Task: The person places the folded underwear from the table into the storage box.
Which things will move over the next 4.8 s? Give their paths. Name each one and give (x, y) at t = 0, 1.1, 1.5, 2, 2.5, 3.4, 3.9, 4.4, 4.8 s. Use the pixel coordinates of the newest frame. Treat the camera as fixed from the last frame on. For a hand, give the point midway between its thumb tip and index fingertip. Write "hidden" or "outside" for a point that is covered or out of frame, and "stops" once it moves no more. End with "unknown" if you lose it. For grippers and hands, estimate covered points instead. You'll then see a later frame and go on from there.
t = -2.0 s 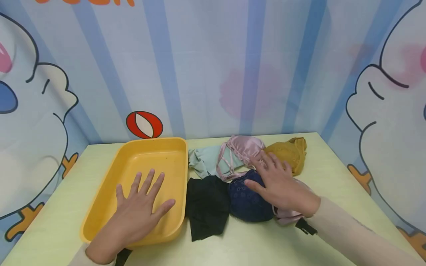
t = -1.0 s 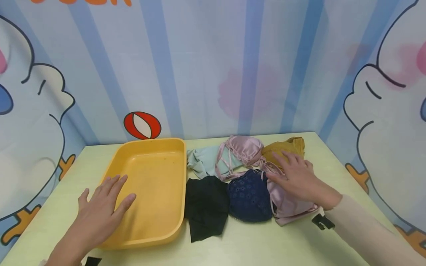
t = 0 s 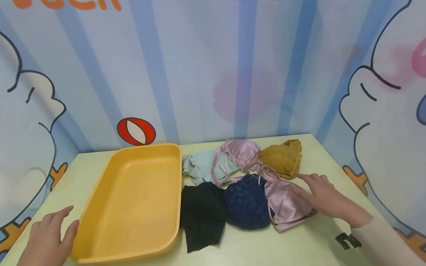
pink satin bra: (288, 202) (288, 202) (285, 200) (287, 202) (293, 192) (269, 164) (238, 150) (200, 143) (188, 124)
left hand: (85, 209) (89, 220) stops
right hand: (287, 178) (288, 191) (292, 192) (291, 193) (296, 181) (276, 152) (249, 136) (209, 122) (193, 100)

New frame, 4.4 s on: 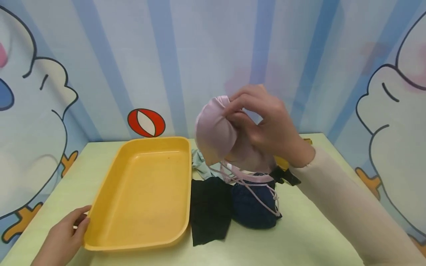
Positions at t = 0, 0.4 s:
pink satin bra: (226, 137) (213, 117)
right hand: (226, 117) (212, 92)

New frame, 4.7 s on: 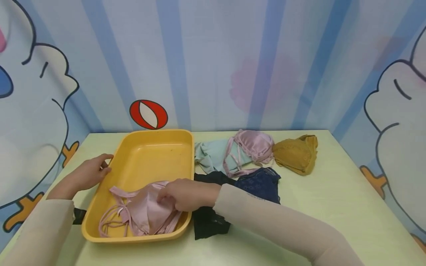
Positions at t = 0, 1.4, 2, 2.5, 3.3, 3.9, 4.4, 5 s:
navy lace bra: (259, 188) (259, 188) (262, 199) (263, 204) (261, 208) (261, 210) (261, 212) (265, 210)
right hand: (170, 195) (260, 168) (261, 176) (259, 184) (261, 187) (263, 182) (260, 190) (265, 188)

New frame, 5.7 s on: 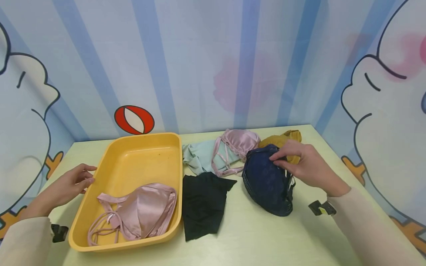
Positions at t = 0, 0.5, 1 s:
navy lace bra: (268, 180) (260, 164) (251, 147)
right hand: (268, 161) (268, 146) (260, 129)

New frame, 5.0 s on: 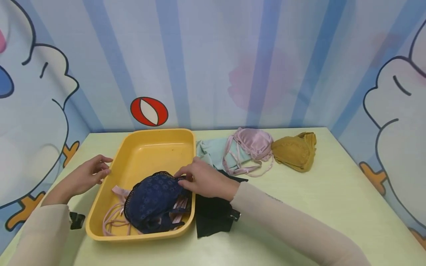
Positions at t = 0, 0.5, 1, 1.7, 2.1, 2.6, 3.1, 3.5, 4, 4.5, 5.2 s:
black folded underwear: (214, 207) (214, 207) (214, 207) (214, 207) (221, 200) (220, 202) (226, 194) (232, 182) (231, 161) (205, 147) (156, 177)
right hand: (180, 177) (208, 159) (223, 166) (223, 180) (222, 182) (221, 182) (228, 174) (238, 164) (242, 149) (222, 137) (173, 159)

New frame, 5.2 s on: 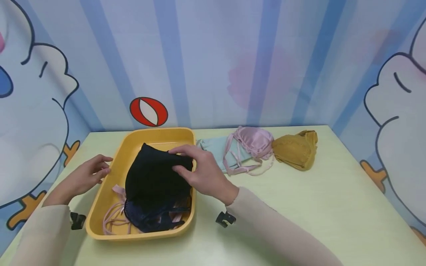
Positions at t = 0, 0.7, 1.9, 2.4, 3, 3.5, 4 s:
black folded underwear: (156, 177) (153, 191) (151, 201) stops
right hand: (174, 159) (160, 175) (156, 183) (180, 161) (230, 143) (279, 133) (296, 139)

